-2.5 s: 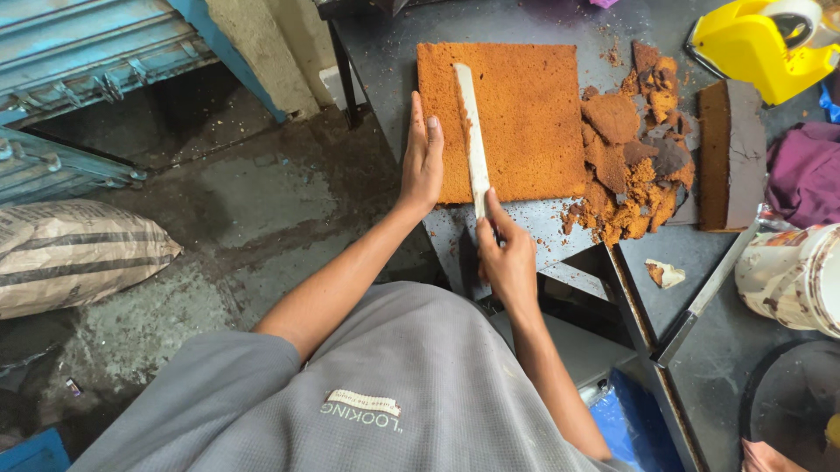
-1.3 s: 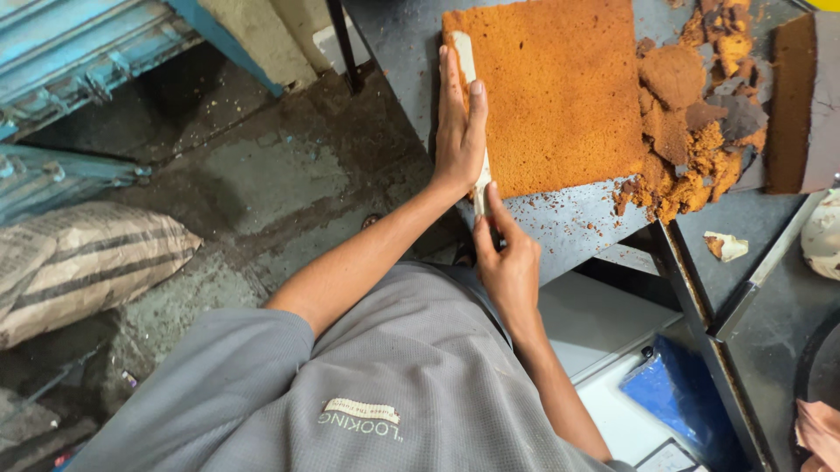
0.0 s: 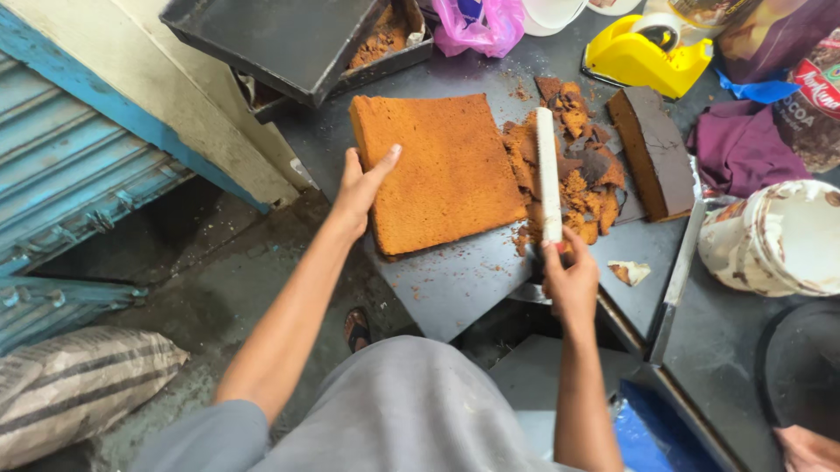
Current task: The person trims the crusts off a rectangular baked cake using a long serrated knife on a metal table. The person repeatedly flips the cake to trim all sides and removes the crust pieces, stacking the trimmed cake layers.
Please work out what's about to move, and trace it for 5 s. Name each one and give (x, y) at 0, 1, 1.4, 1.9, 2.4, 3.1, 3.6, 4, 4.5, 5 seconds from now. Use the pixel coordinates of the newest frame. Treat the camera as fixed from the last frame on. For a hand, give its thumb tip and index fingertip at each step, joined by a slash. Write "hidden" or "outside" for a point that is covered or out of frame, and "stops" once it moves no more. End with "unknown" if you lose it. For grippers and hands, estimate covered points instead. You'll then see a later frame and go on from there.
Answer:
square golden-brown cake: (438, 170) (360, 162) (190, 196) (142, 224) (201, 212) (433, 208) (422, 199) (395, 197) (391, 179) (391, 179)
long serrated knife: (550, 203) (495, 262) (392, 280) (358, 231) (505, 197) (559, 243) (481, 220) (467, 187) (468, 194) (404, 236)
pile of cake crust scraps: (567, 168) (567, 168) (567, 168) (567, 168) (560, 174) (543, 181) stops
left hand: (394, 151)/(379, 150) (281, 172)/(316, 141) (132, 204)/(173, 157) (82, 254)/(130, 198) (94, 244)/(157, 192) (417, 212)/(384, 174) (396, 178)/(376, 168) (360, 194)/(342, 180) (355, 184)/(297, 176) (328, 201)/(331, 184)
right hand: (545, 244)/(556, 228) (505, 290)/(511, 293) (427, 297)/(441, 301) (381, 242)/(390, 242) (507, 216)/(517, 222) (553, 271)/(548, 285) (489, 245)/(489, 260) (477, 219)/(481, 234) (475, 237)/(479, 247) (424, 287)/(430, 262)

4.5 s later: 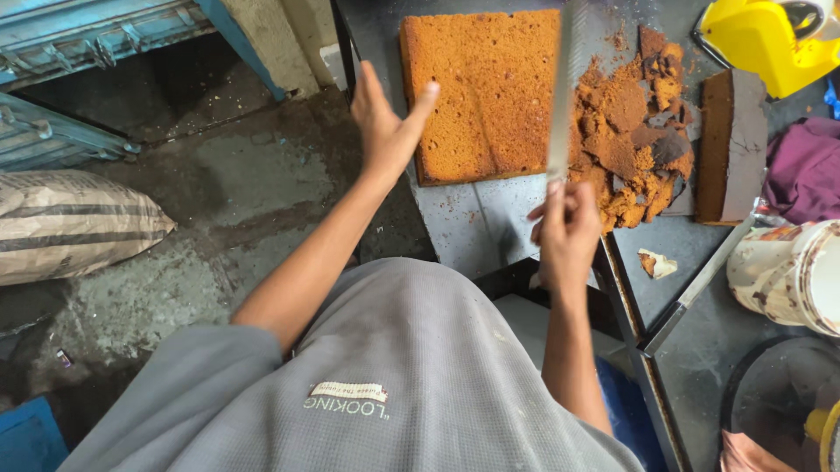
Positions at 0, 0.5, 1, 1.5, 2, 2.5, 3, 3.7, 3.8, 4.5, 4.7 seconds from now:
square golden-brown cake: (486, 96) (486, 96) (486, 96) (486, 96) (486, 96) (486, 96) (500, 101) (492, 109) (492, 106) (416, 124) (413, 129)
long serrated knife: (560, 138) (471, 166) (458, 176) (454, 187) (520, 179) (580, 181) (593, 179) (602, 177) (615, 173) (577, 211) (547, 180)
left hand: (434, 93)/(369, 67) (403, 104)/(403, 88) (427, 115)/(418, 95) (430, 113)/(417, 95) (394, 90)/(401, 56) (433, 160)/(412, 127) (482, 220)/(477, 134) (453, 112)/(422, 97) (456, 105)/(439, 95) (368, 118)/(352, 98) (359, 127)/(354, 110)
right hand: (552, 187)/(550, 199) (479, 226)/(491, 202) (467, 224)/(474, 210) (457, 234)/(467, 218) (519, 216)/(510, 205) (577, 226)/(570, 220) (586, 209)/(579, 209) (599, 204)/(590, 206) (602, 207)/(596, 205) (570, 227)/(585, 225) (550, 214)/(561, 212)

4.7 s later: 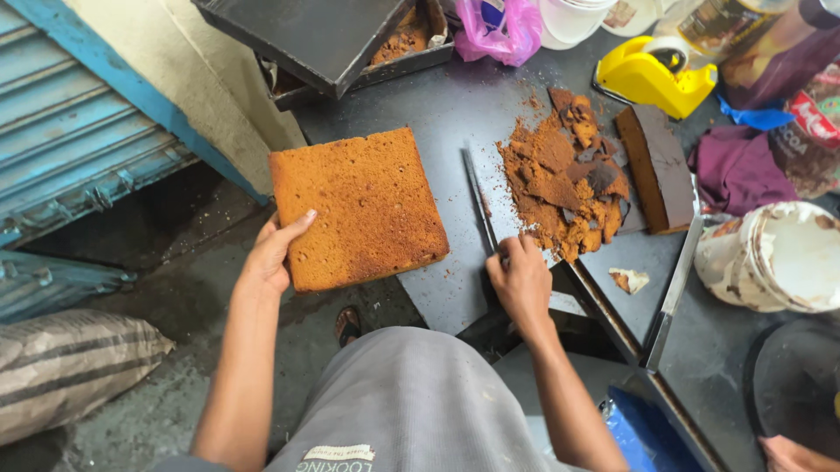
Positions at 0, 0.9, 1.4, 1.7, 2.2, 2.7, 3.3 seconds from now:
square golden-brown cake: (358, 207) (387, 213) (418, 203) (427, 202) (429, 203) (424, 217) (422, 216)
long serrated knife: (487, 226) (521, 192) (540, 196) (531, 200) (545, 227) (517, 240) (515, 240)
pile of cake crust scraps: (564, 177) (569, 158) (572, 167) stops
left hand: (311, 215)/(306, 201) (352, 223)/(333, 202) (364, 202)/(306, 169) (432, 187)/(406, 143) (482, 152)/(461, 142) (489, 167)/(484, 156) (487, 168)/(481, 157)
right hand: (498, 255)/(507, 250) (527, 219)/(533, 214) (538, 238)/(543, 235) (543, 252)/(554, 229) (553, 277)/(551, 262) (530, 277)/(524, 278) (525, 272)/(521, 276)

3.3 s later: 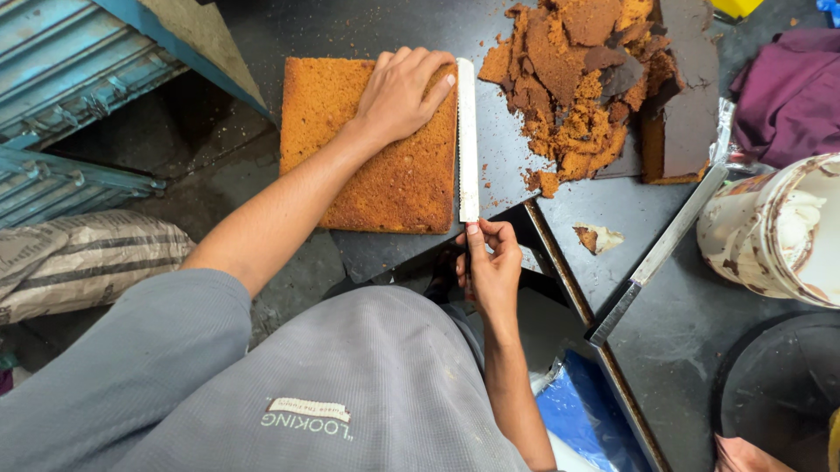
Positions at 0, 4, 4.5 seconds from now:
long serrated knife: (469, 181) (407, 224) (397, 232)
left hand: (450, 80)/(448, 63) (397, 46)/(392, 45) (369, 69)/(361, 49)
right hand: (472, 224)/(473, 227) (410, 255)/(415, 249) (396, 250)/(401, 249)

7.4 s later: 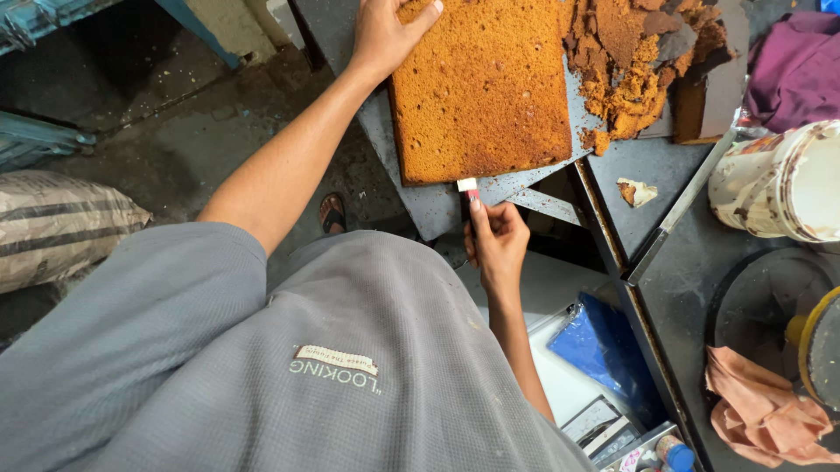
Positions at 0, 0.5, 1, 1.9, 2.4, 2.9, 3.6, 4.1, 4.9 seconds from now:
square golden-brown cake: (478, 87) (478, 88) (485, 89) (487, 75) (480, 69) (485, 72) (467, 50) stops
long serrated knife: (466, 184) (456, 188) (456, 184) (460, 176) (458, 172) (456, 178) (447, 166) (439, 175) (391, 197)
left hand: (436, 12)/outside (432, 10)/(428, 11) (422, 7)/(413, 22) (415, 5)/(411, 8) (505, 122)/(487, 47) (502, 117)/(484, 53) (341, 66)/(312, 37) (335, 61)/(303, 23) (277, 41)/(263, 22)
right hand: (474, 201)/(480, 218) (463, 206)/(469, 224) (464, 198)/(469, 216) (461, 184)/(468, 203) (459, 178)/(469, 198) (469, 193)/(478, 211) (470, 199)/(478, 215) (468, 216)/(475, 231) (438, 225)/(450, 235)

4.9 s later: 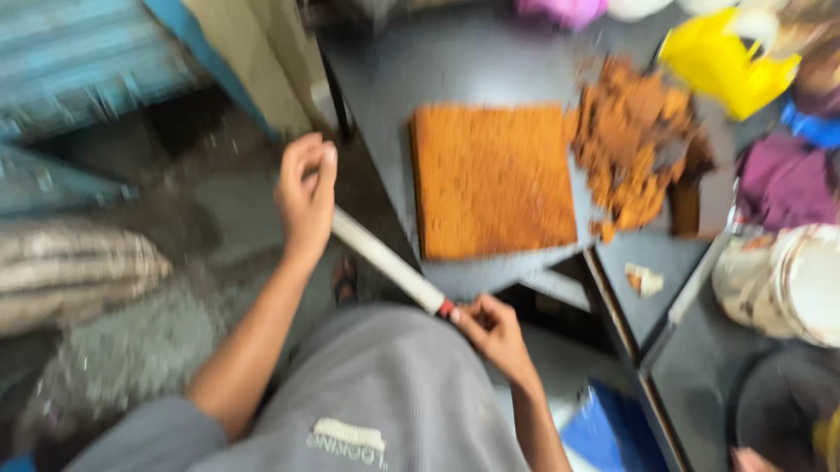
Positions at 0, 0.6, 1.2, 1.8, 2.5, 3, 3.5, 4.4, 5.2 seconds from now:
square golden-brown cake: (493, 181) (528, 193) (509, 196) (509, 196) (509, 196) (509, 196) (509, 196) (509, 196) (514, 203)
long serrated knife: (413, 285) (645, 175) (640, 205) (619, 190) (620, 192) (621, 201) (631, 191) (625, 189) (639, 194)
left hand: (331, 156)/(319, 139) (457, 209)/(440, 186) (494, 46)/(493, 65) outside (351, 19)/(375, 50) outside/(381, 30) outside/(385, 8) outside (464, 197)/(430, 170)
right hand: (457, 314)/(467, 324) (644, 219)/(655, 230) (637, 242)/(662, 242) (633, 230)/(651, 226) (639, 227)/(653, 225) (646, 223)/(660, 221) (631, 214)/(640, 211) (624, 213)/(631, 210) (569, 195)/(596, 182)

